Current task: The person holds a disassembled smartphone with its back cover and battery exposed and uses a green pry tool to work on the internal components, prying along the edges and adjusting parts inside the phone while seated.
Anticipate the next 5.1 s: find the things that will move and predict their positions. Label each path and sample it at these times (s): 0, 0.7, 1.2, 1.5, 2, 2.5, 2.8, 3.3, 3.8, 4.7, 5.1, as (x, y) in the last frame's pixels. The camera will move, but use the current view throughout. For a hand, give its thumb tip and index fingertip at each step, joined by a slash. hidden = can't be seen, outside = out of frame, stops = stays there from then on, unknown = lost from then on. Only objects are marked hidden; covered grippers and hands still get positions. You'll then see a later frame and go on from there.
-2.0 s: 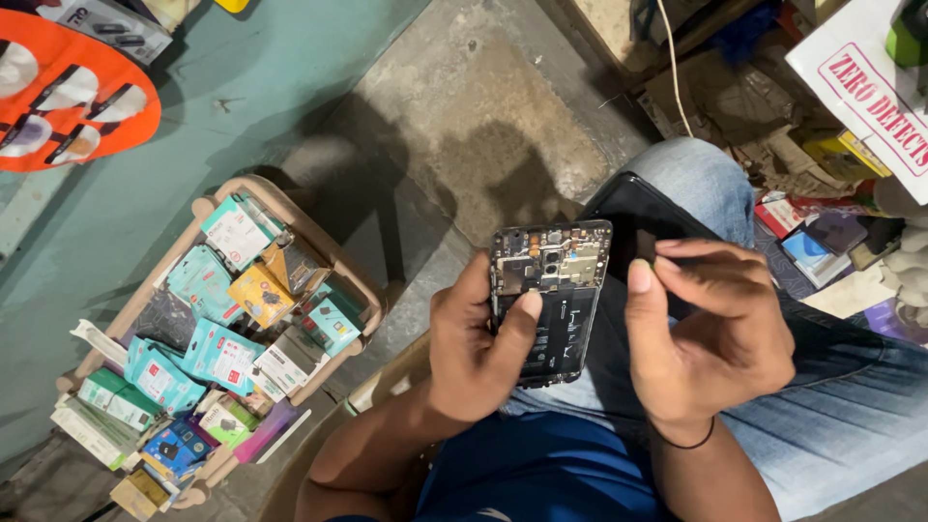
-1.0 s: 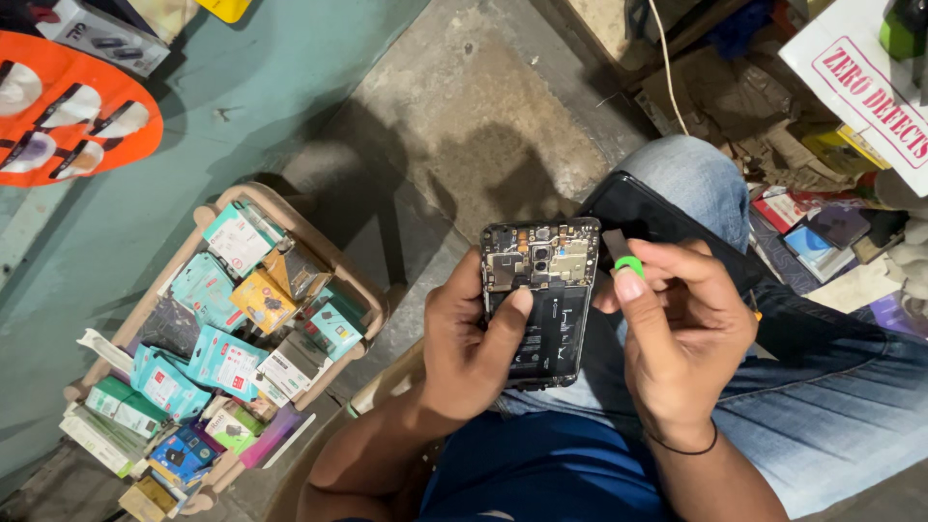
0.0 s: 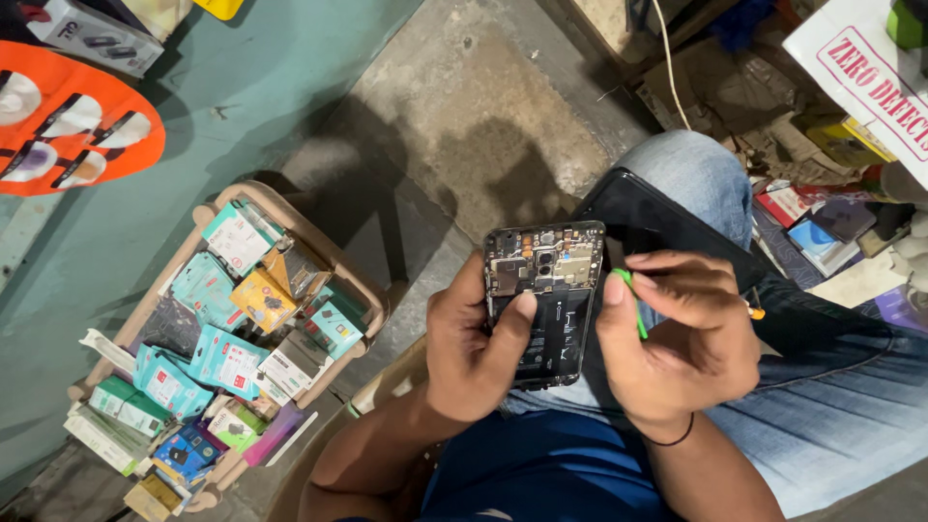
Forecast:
green pry tool: (626, 287) (625, 291) (625, 292) (640, 281) (648, 245) (653, 238) (657, 240) (676, 238) (602, 269) (594, 268) (858, 230)
left hand: (527, 293)/(538, 264) (528, 294)/(539, 263) (526, 295)/(538, 264) (528, 296)/(539, 264) (532, 297)/(543, 269) (534, 297)/(545, 270) (536, 298)/(544, 271) (535, 296)/(549, 270) (537, 290)/(548, 258) (540, 277)/(555, 247) (525, 275)/(540, 246)
right hand: (607, 277)/(646, 289) (603, 273)/(640, 288) (602, 273)/(639, 285) (619, 262)/(654, 273) (652, 231)/(671, 239) (657, 226)/(676, 240) (662, 224)/(679, 238) (686, 235)/(706, 240) (602, 268)/(632, 269) (583, 257)/(605, 254) (821, 212)/(878, 226)

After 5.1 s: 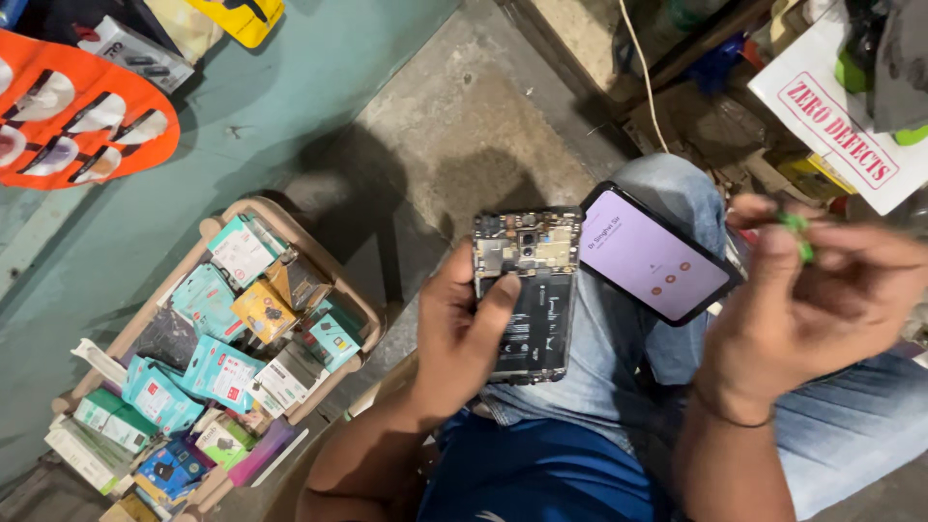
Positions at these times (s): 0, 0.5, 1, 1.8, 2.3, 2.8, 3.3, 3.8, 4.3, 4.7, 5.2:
disassembled smartphone with exposed battery: (525, 296) (509, 291) (495, 296) (488, 301) (484, 302) (489, 300) (540, 325) (497, 471) (501, 508) (506, 512) (509, 515)
green pry tool: (798, 236) (756, 270) (844, 250) hidden hidden hidden (772, 243) (621, 412) (582, 507) (577, 518) outside
black smartphone with working screen: (654, 254) (661, 258) (743, 220) outside hidden hidden hidden hidden hidden hidden hidden
white charging cable with orange plug: (647, 80) (647, 80) (650, 59) (619, 78) (685, 116) stops
left hand: (514, 277)/(528, 251) (494, 277)/(505, 244) (480, 280)/(489, 238) (471, 285)/(477, 247) (465, 286)/(467, 246) (471, 282)/(477, 245) (530, 293)/(549, 270) (492, 453)/(507, 424) (496, 497)/(481, 484) (502, 502)/(481, 488) (502, 508)/(484, 492)
right hand: (768, 221)/(814, 233) (643, 324)/(735, 252) (699, 290)/(805, 244) outside unknown

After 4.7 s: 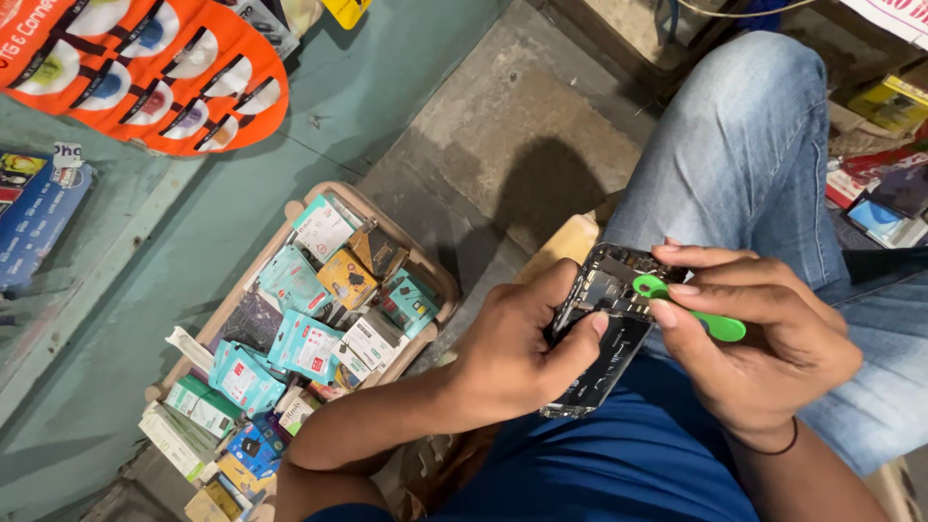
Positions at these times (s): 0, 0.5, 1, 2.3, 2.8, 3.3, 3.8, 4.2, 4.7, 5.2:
disassembled smartphone with exposed battery: (606, 331) (609, 330) (610, 331) (602, 329) (604, 330) (599, 325) (587, 307) (584, 306) stops
green pry tool: (682, 304) (680, 312) (682, 314) (722, 274) (735, 286) (711, 287) (696, 289) (691, 290) (686, 293) (681, 289)
left hand: (601, 320)/(578, 314) (602, 324)/(582, 314) (604, 324)/(581, 318) (595, 314)/(589, 306) (595, 317)/(586, 311) (592, 313)/(592, 297) (577, 306)/(580, 261) (575, 304)/(571, 273) (578, 303)/(562, 289) (575, 305)/(561, 291)
right hand: (654, 300)/(686, 290) (655, 302)/(688, 296) (657, 305)/(689, 300) (728, 283)/(736, 263) (702, 272)/(732, 271) (682, 268)/(704, 264) (666, 272)/(687, 265) (660, 273)/(683, 270) stops

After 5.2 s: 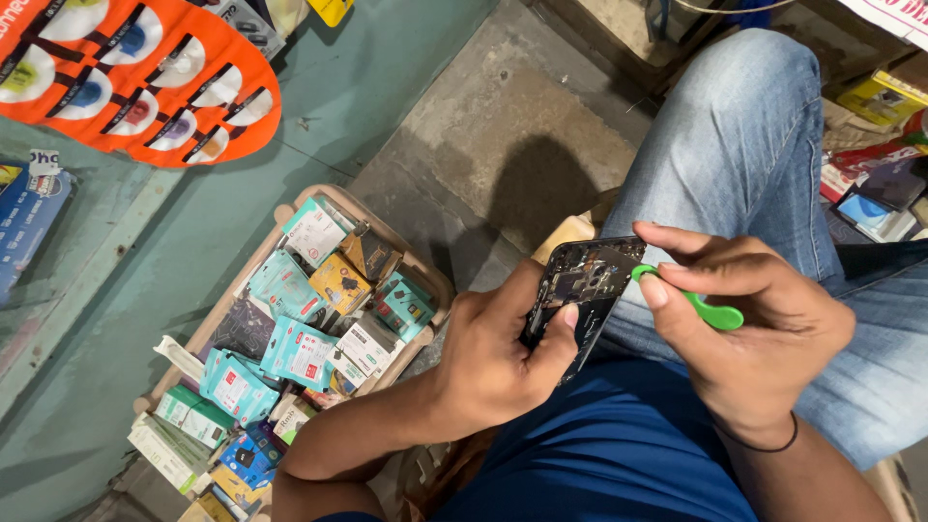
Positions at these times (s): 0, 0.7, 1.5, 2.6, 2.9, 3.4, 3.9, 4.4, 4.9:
disassembled smartphone with exposed battery: (577, 310) (578, 309) (579, 311) (581, 312) (579, 312) (572, 310) (551, 313) (556, 317) (560, 321)
green pry tool: (682, 294) (681, 293) (687, 299) (691, 301) (686, 300) (729, 265) (710, 228) (702, 260) (708, 261)
left hand: (572, 311)/(559, 296) (572, 310)/(559, 298) (571, 311)/(557, 299) (575, 312)/(564, 291) (571, 313)/(560, 292) (559, 300)/(560, 278) (535, 290)/(557, 259) (541, 297)/(560, 265) (542, 303)/(561, 274)
right hand: (656, 277)/(675, 273) (652, 277)/(674, 273) (657, 282)/(681, 279) (661, 281)/(680, 277) (658, 283)/(676, 276) (711, 252)/(730, 251) (717, 243)/(703, 207) (664, 253)/(683, 242) (672, 249)/(687, 245)

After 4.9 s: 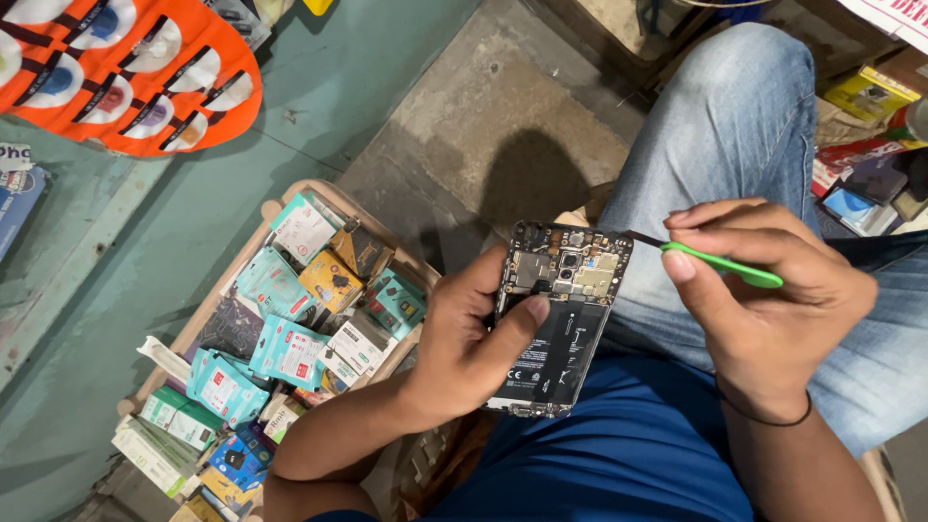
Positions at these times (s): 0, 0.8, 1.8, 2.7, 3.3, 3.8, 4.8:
disassembled smartphone with exposed battery: (558, 319) (557, 317) (557, 283) (553, 259) (550, 257) stops
green pry tool: (708, 258) (700, 260) (629, 303) (641, 294) (648, 273) (649, 284) (646, 296)
left hand: (539, 301)/(559, 272) (541, 300)/(560, 268) (566, 301)/(559, 246) (558, 286)/(535, 255) (558, 280)/(532, 252) (552, 283)/(529, 248) (544, 280)/(522, 248)
right hand: (671, 247)/(686, 242) (666, 245)/(679, 241) (598, 294)/(593, 259) (591, 305)/(569, 261) (604, 289)/(560, 263) (616, 297)/(550, 264) (622, 305)/(546, 277)

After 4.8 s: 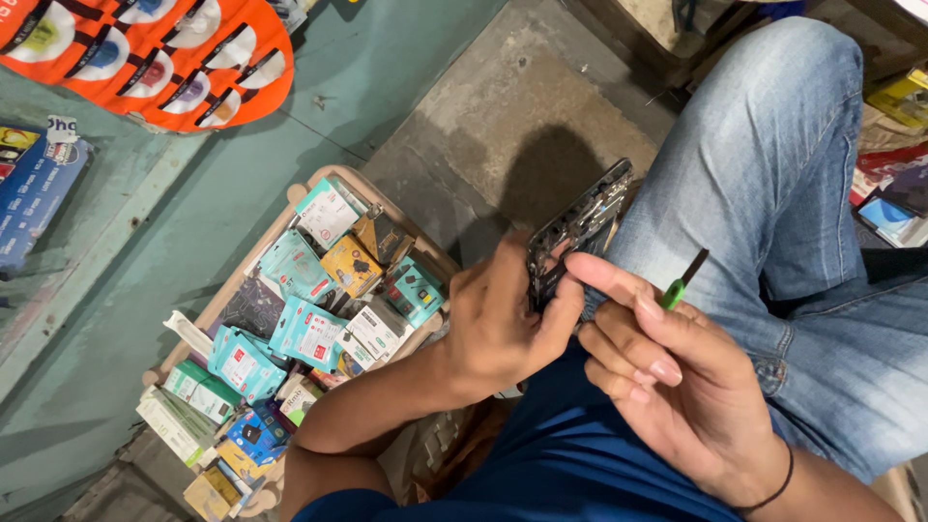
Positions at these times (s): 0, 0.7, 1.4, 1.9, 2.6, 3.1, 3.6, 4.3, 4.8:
disassembled smartphone with exposed battery: (576, 242) (579, 242) (582, 241) (581, 240) (578, 239) (585, 242) (604, 268) (581, 241) (576, 231)
green pry tool: (674, 293) (651, 279) (650, 274) (671, 279) (672, 292) (670, 280) (848, 331) (671, 196) (658, 208)
left hand: (570, 272)/(549, 240) (574, 272)/(554, 240) (578, 269)/(558, 237) (581, 271)/(563, 208) (584, 271)/(559, 202) (587, 273)/(567, 210) (600, 296)/(589, 212) (561, 235)/(567, 187) (546, 209)/(544, 192)
right hand: (648, 300)/(572, 270) (628, 291)/(579, 268) (619, 284)/(583, 264) (635, 291)/(576, 257) (647, 300)/(576, 253) (645, 287)/(591, 272) (784, 315)/(727, 330) (606, 195)/(592, 183) (595, 205)/(590, 190)

